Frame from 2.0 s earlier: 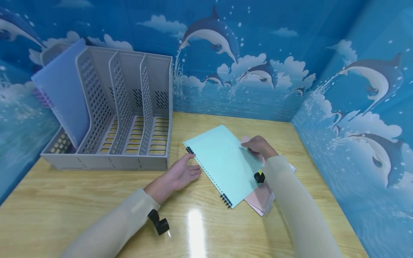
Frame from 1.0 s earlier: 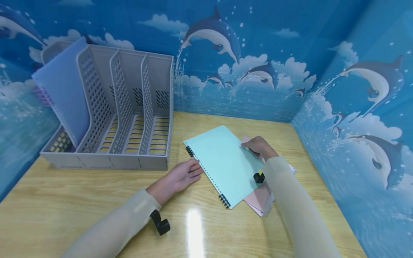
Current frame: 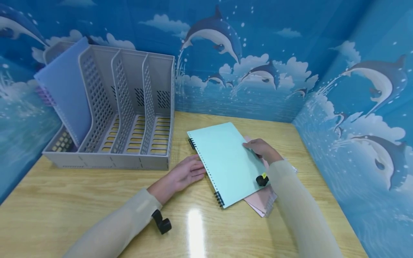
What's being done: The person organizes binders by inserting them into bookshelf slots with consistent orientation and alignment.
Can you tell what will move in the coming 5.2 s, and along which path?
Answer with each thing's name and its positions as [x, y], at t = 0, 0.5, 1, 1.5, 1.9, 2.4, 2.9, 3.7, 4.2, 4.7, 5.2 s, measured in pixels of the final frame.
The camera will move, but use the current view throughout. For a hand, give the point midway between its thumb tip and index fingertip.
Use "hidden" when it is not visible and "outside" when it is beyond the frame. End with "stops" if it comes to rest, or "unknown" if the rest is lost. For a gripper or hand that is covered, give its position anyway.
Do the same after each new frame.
mint green ring-bound notebook: [227, 162] [226, 159] [224, 156] [221, 155] [218, 155] [215, 155] [209, 158] [205, 158] [202, 158] [198, 157] [196, 153]
left hand: [199, 159] [196, 153] [195, 150] [192, 150] [190, 151] [182, 152] [179, 153] [176, 154] [178, 151] [174, 148] [171, 146]
right hand: [245, 144] [247, 148] [246, 149] [243, 150] [244, 153] [242, 157] [238, 160] [234, 160] [231, 158] [227, 157] [223, 150]

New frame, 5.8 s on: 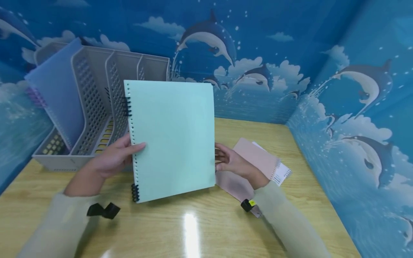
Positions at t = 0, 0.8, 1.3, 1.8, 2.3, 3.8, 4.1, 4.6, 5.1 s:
mint green ring-bound notebook: [173, 140] [123, 109] [105, 99] [85, 88] [69, 86] hidden [42, 82] [38, 79] [41, 77]
left hand: [148, 134] [96, 118] unknown
right hand: [212, 153] [193, 155] [183, 155] [168, 157] [158, 160] stops

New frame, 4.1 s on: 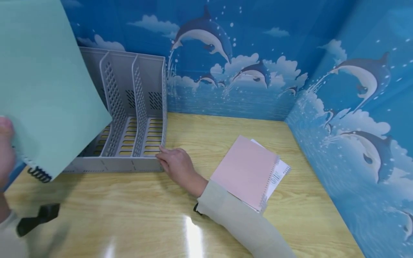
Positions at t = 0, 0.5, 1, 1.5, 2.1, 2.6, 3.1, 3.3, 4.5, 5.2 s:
mint green ring-bound notebook: [34, 85] [30, 82] [33, 79] [41, 76] [46, 74] [49, 73] [60, 76] [62, 76] [84, 87] [87, 92]
left hand: outside outside outside outside outside [8, 91] [37, 92] [43, 93] [73, 105] [79, 111]

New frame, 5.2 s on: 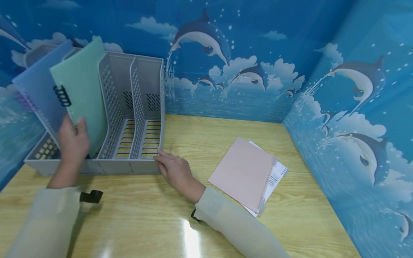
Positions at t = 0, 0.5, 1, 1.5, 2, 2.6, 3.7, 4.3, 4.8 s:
left hand: [76, 112] [79, 113] [80, 116] [86, 119] [84, 118] [83, 117] [83, 115] [78, 113] [74, 111]

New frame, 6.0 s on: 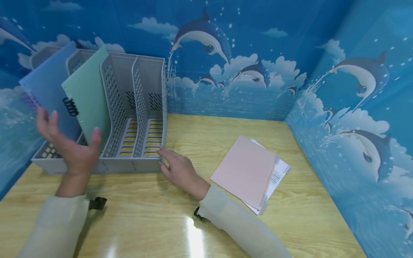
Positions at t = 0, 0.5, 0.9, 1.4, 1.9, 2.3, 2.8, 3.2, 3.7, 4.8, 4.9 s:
left hand: [75, 121] [77, 126] [93, 128] [128, 132] [157, 141] [176, 150] [185, 147] [188, 143] [196, 148] [234, 174] [237, 176]
right hand: [157, 157] [158, 154] [163, 149] [172, 143] [182, 140] [193, 139] [205, 139] [215, 138] [233, 139] [263, 144] [265, 145]

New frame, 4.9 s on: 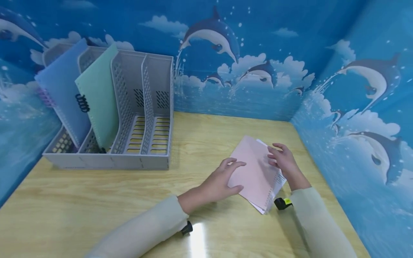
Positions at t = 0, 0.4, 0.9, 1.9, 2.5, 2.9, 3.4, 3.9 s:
pink spiral notebook: [254, 172] [254, 172] [254, 172] [254, 172] [248, 164] stops
left hand: [243, 175] [257, 184] [272, 198] [278, 208] [270, 209] [269, 211] [267, 205] [264, 199]
right hand: [272, 145] [279, 146] [285, 148] [282, 153] stops

